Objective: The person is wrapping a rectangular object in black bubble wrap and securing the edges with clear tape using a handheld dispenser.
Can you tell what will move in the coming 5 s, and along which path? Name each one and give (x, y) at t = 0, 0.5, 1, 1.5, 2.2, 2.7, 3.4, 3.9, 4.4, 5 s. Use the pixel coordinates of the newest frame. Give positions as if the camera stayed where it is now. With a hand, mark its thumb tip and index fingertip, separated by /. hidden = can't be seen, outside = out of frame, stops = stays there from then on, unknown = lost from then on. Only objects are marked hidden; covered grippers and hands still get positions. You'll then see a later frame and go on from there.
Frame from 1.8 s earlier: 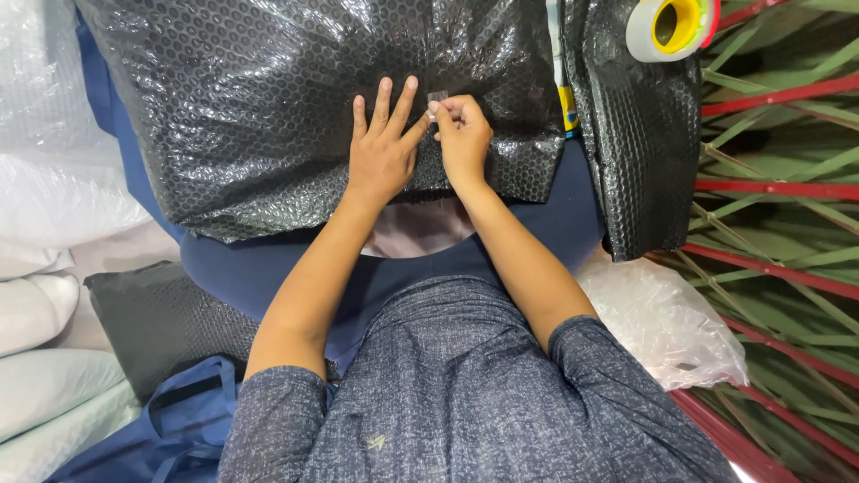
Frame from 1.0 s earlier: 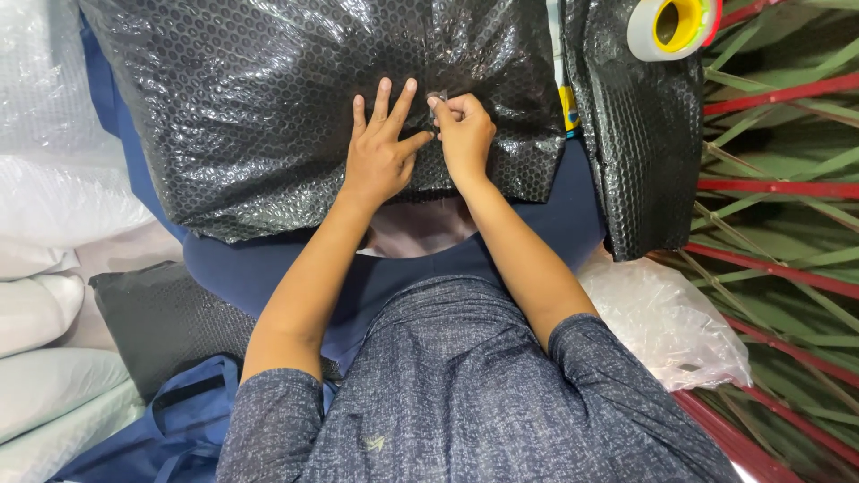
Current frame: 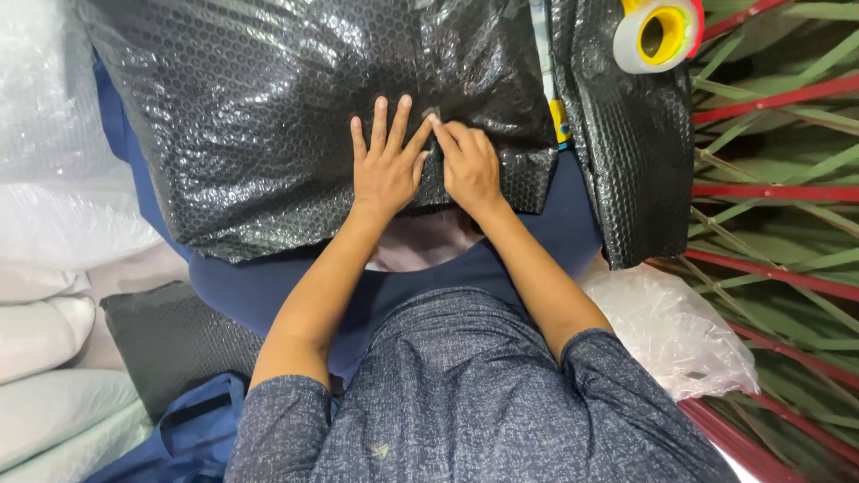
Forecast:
yellow, red and green tape dispenser: (658, 31) (658, 31) (665, 17) (657, 0) (404, 199) (394, 227) (397, 246) (399, 251) (399, 255) (396, 259)
left hand: (426, 149)/(434, 116) (426, 153)/(436, 119) (432, 160)/(431, 117) (435, 144)/(442, 118) (421, 205)/(393, 156) (405, 216)/(392, 176) (409, 220)/(412, 198) (412, 223)/(419, 204) (408, 224)/(413, 218) (409, 236)/(409, 224)
right hand: (447, 143)/(432, 121) (451, 154)/(446, 127) (692, 27)/outside (680, 12)/outside (420, 192)/(428, 148) (401, 202)/(410, 203) (416, 198)/(426, 200) (429, 195)/(433, 199) (416, 206)/(422, 209) (416, 229)/(417, 220)

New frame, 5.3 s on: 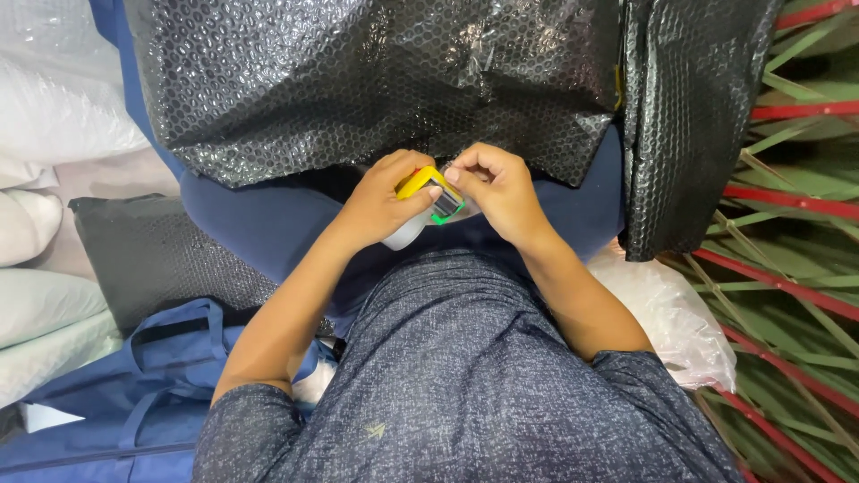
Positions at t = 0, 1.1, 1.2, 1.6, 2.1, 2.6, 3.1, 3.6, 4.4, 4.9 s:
yellow, red and green tape dispenser: (420, 208) (455, 119) (479, 116) (629, 47) outside (736, 7) stops
piece of clear tape: hidden hidden hidden hidden hidden (532, 120) (474, 141) (420, 159) (447, 113) (446, 101)
left hand: (438, 191)/(437, 171) (401, 88)/(418, 72) (427, 81)/(442, 65) outside (451, 117)/(475, 97) (545, 134)/(538, 63) (458, 125)/(474, 121) (411, 165)/(429, 55) (441, 92)/(447, 86) (427, 83)/(434, 79)
right hand: (442, 172)/(444, 173) (472, 187)/(469, 186) (492, 186)/(490, 183) (614, 123)/(616, 128) (691, 29)/(704, 34) (546, 97)/(565, 91) (497, 229)/(469, 109) (434, 156)/(427, 151) (455, 109)/(459, 74) (479, 88)/(492, 39)

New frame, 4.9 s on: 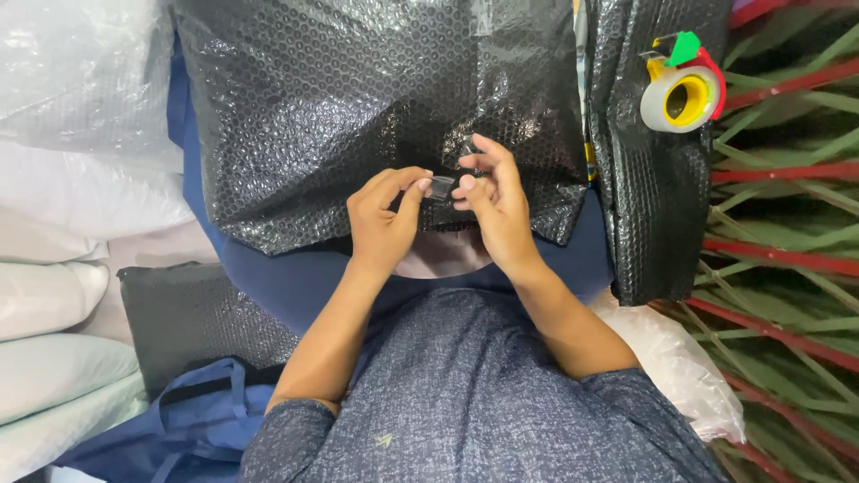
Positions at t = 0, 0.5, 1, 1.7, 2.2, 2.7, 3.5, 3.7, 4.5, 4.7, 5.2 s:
black bubble-wrapped package: (387, 83) (387, 83) (387, 83) (391, 125) (387, 142) (385, 131) (384, 118) (384, 114) (382, 89) (380, 95) (380, 97)
piece of clear tape: (442, 188) (448, 188) (494, 146) (586, 178) (462, 228) (463, 216) (468, 206) (470, 205) (482, 171) (484, 165) (489, 152)
left hand: (427, 177)/(432, 174) (442, 188)/(442, 183) (435, 51)/outside (415, 213)/(417, 201) (423, 217)/(433, 208) (422, 221)/(427, 211) (422, 228)/(447, 194) (430, 232)/(453, 197) (425, 208)/(438, 182) (421, 185)/(424, 172) (443, 179)/(441, 171)
right hand: (467, 177)/(476, 140) (440, 200)/(463, 146) (507, 147)/(510, 144) (572, 189)/(600, 187) (476, 251)/(467, 230) (478, 223)/(469, 216) (492, 215)/(479, 209) (492, 213)/(479, 208) (496, 186)/(493, 174) (494, 178)/(494, 169) (493, 164)/(500, 153)

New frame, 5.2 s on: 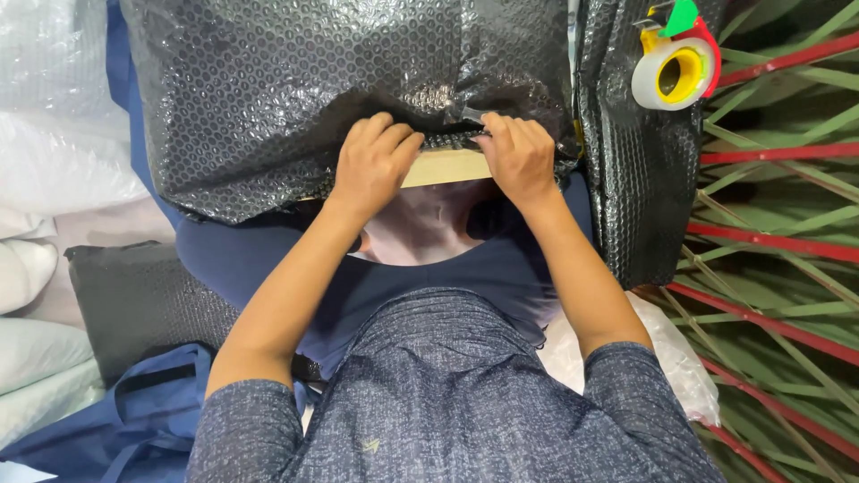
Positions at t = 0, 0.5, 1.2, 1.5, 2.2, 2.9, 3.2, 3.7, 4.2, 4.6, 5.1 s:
piece of clear tape: (474, 117) (476, 152) (491, 98) (495, 90) (445, 104) (454, 107) (452, 112) (453, 116) (456, 113) (457, 107) (464, 105)
left hand: (423, 146)/(420, 137) (413, 123)/(408, 118) (414, 125)/(410, 118) (424, 130)/(418, 124) (424, 126)/(419, 114) (335, 172)/(337, 165) (318, 178)/(327, 159) (321, 195)/(321, 155) (339, 190)/(344, 151) (252, 205)/(253, 187) (196, 195)/(204, 185)
right hand: (478, 131)/(486, 118) (482, 160)/(486, 158) (484, 114)/(497, 103) (483, 108)/(501, 96) (446, 121)/(453, 107) (452, 127)/(460, 112) (450, 132)/(459, 116) (452, 135)/(461, 121) (457, 134)/(464, 120) (463, 127)/(471, 113) (465, 126)/(474, 111)

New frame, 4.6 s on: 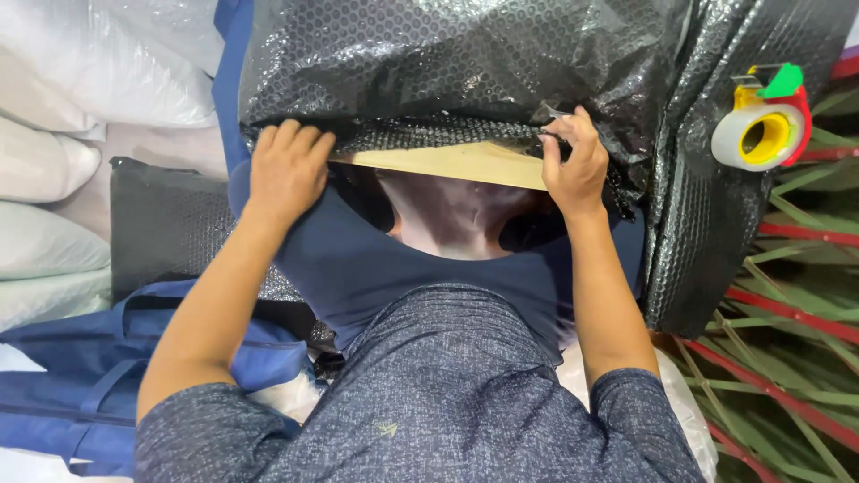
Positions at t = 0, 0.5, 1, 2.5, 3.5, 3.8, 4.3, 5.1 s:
black bubble-wrapped package: (456, 32) (456, 22) (468, 27) (473, 9) (465, 5) (460, 2) (449, 5) outside
piece of clear tape: (550, 113) (557, 112) (559, 115) (550, 120) (507, 113) (525, 93) (499, 113) (462, 84)
left hand: (323, 156)/(331, 139) (275, 132)/(285, 125) (455, 147)/(470, 129) (424, 82)/(416, 86) (421, 76)/(421, 80) (414, 59)/(422, 78) (418, 70)/(456, 81) (413, 61)/(450, 59)
right hand: (548, 134)/(563, 121) (550, 133)/(568, 119) (546, 136)/(565, 124) (543, 129)/(560, 122) (524, 112)/(522, 119) (527, 97)/(536, 101) (521, 115)/(515, 125) (472, 92)/(469, 92)

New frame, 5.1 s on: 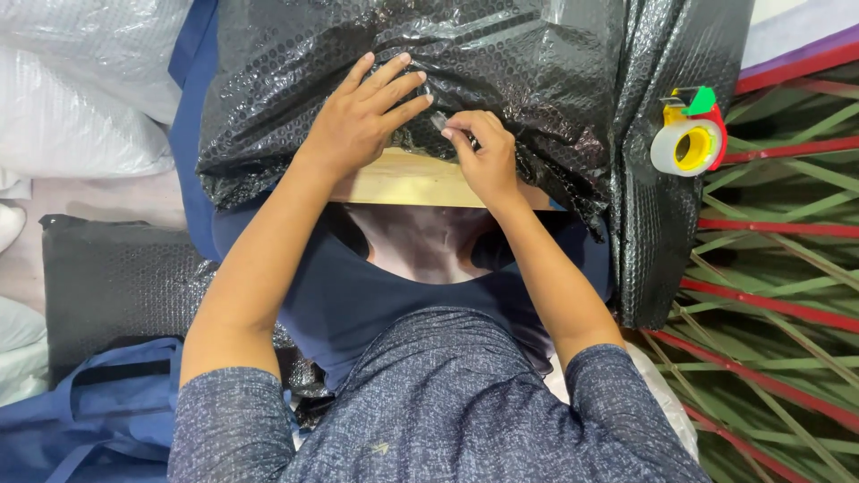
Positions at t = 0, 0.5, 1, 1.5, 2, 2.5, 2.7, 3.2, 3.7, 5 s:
black bubble-wrapped package: (416, 48) (413, 47) (411, 46) (410, 46) (413, 46) (429, 44) (442, 42) (469, 39) (473, 26) (468, 34)
piece of clear tape: (440, 122) (431, 118) (433, 109) (435, 104) (438, 102) hidden hidden hidden hidden hidden
left hand: (391, 104)/(427, 100) (390, 106)/(422, 93) (391, 105)/(422, 92) (393, 104)/(420, 92) (391, 104)/(421, 89) (388, 104)/(423, 92) (383, 105)/(427, 92) (411, 114)/(431, 99) (393, 117)/(422, 106) (605, 183)/(595, 166)
right hand: (449, 128)/(447, 129) (439, 128)/(438, 127) (438, 117)/(446, 120) (433, 108)/(448, 116) (443, 110)/(466, 117) (436, 141)/(430, 115) (454, 151)/(449, 128) (614, 192)/(614, 190) (601, 165)/(620, 151) (586, 164)/(578, 168)

